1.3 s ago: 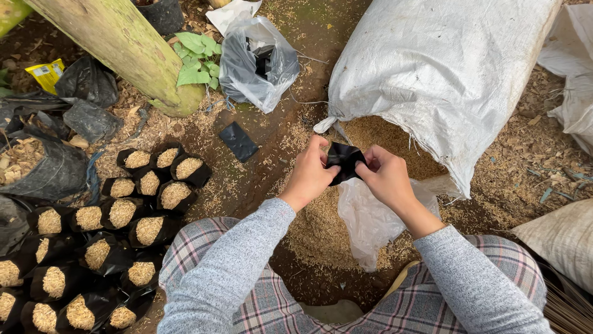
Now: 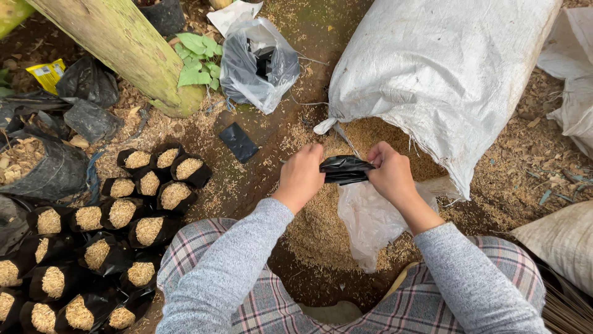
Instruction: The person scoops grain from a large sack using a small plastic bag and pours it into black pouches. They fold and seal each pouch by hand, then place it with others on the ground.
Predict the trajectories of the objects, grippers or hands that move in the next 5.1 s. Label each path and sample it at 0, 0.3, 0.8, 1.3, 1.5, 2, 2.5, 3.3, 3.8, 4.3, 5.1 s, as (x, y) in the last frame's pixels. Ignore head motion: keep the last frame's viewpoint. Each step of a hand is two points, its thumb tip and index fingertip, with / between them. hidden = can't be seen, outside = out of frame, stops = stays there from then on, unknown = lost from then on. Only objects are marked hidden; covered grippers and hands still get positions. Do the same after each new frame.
small black plastic pouch: (345, 169) (348, 171) (341, 175) (343, 219) (343, 233) (342, 243) (338, 250) (319, 202) (310, 190) (269, 174) (291, 186)
translucent white plastic bag: (375, 217) (375, 217) (375, 217) (375, 217) (375, 217) (375, 217) (375, 217) (391, 207) (398, 176) (331, 235) (355, 209)
left hand: (320, 172)/(319, 158) (335, 173)/(333, 164) (325, 179)/(327, 171) (331, 225)/(333, 222) (330, 235)/(331, 233) (332, 242)/(334, 243) (331, 239)/(343, 232) (303, 200)/(311, 191) (296, 186)/(302, 177) (255, 173)/(257, 163) (276, 184)/(280, 174)
right hand: (368, 168)/(372, 160) (354, 177)/(365, 157) (355, 179)/(352, 163) (339, 240)/(335, 235) (338, 253)/(334, 249) (335, 257)/(335, 258) (339, 252)/(338, 247) (365, 212)/(373, 189) (384, 177)/(383, 163) (313, 257)/(305, 238) (349, 225)/(337, 213)

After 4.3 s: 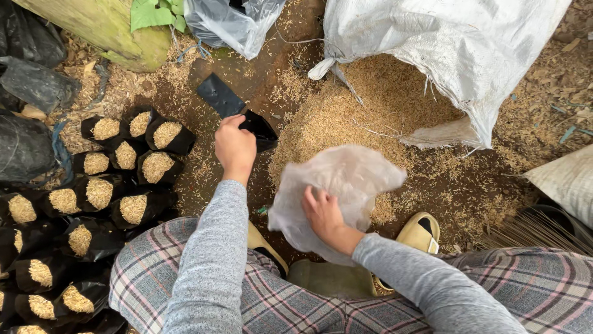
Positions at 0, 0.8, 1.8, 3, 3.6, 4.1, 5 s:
small black plastic pouch: (259, 130) (285, 141) (354, 128) (357, 138) (327, 127) (327, 128) (341, 122)
translucent white plastic bag: (334, 193) (359, 163) (421, 133) (392, 126) (383, 132) (386, 139) (385, 137)
left hand: (242, 130)/(244, 118) (269, 140)/(272, 128) (342, 127)/(345, 111) (346, 136)/(349, 118) (318, 134)/(321, 108) (315, 125)/(316, 106) (324, 130)/(332, 110)
right hand: (315, 213)/(305, 194) (352, 178)/(339, 166) (417, 121)/(415, 111) (395, 121)/(391, 110) (386, 122)/(382, 113) (362, 151)/(371, 124) (382, 132)/(384, 116)

